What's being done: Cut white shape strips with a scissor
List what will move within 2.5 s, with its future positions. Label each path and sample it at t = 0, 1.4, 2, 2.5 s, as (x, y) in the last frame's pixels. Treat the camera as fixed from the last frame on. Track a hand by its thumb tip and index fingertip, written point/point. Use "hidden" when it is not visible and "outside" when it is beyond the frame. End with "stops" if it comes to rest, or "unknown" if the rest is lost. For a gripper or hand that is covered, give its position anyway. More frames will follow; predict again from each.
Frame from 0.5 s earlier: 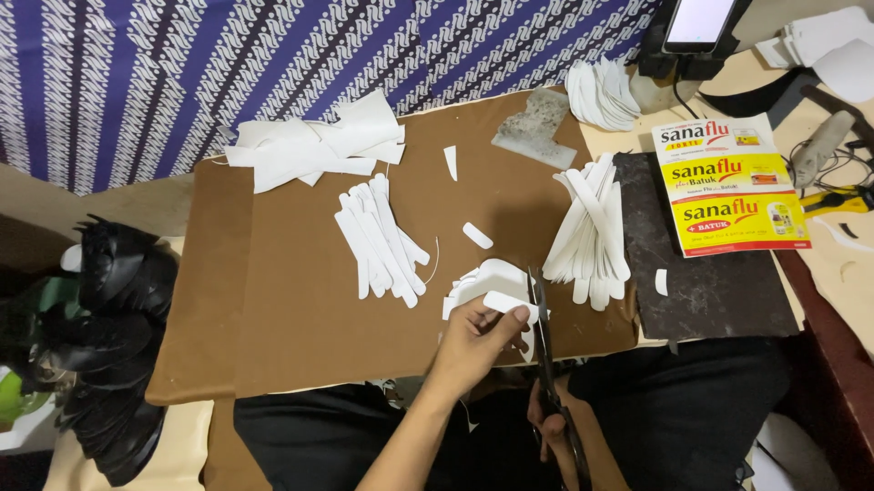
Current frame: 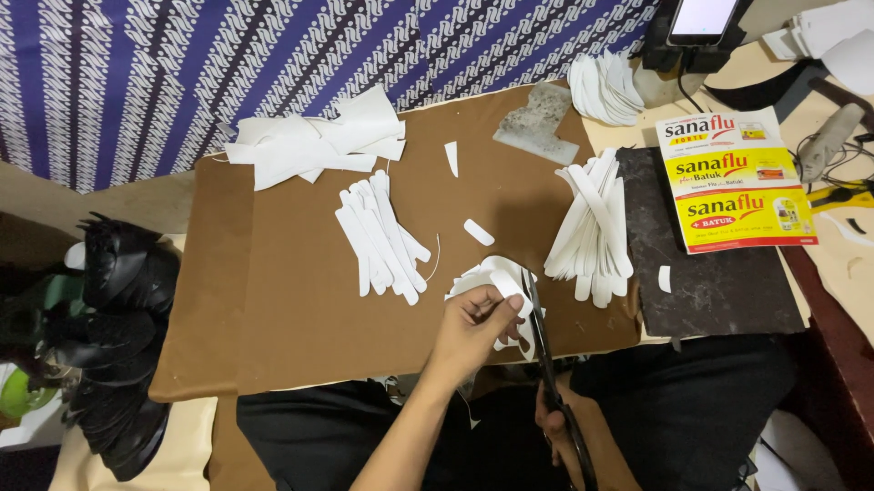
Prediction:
black scissors: (545, 361) (569, 364) (529, 382) (533, 367)
small white strip: (509, 289) (491, 259) (487, 253) (482, 246)
left hand: (520, 298)/(512, 321) (484, 275)/(482, 256) (483, 281)/(483, 262) (500, 304)/(498, 276)
right hand: (552, 414)/(539, 423) (566, 391)/(560, 421) (526, 426)/(512, 401) (521, 408)/(512, 394)

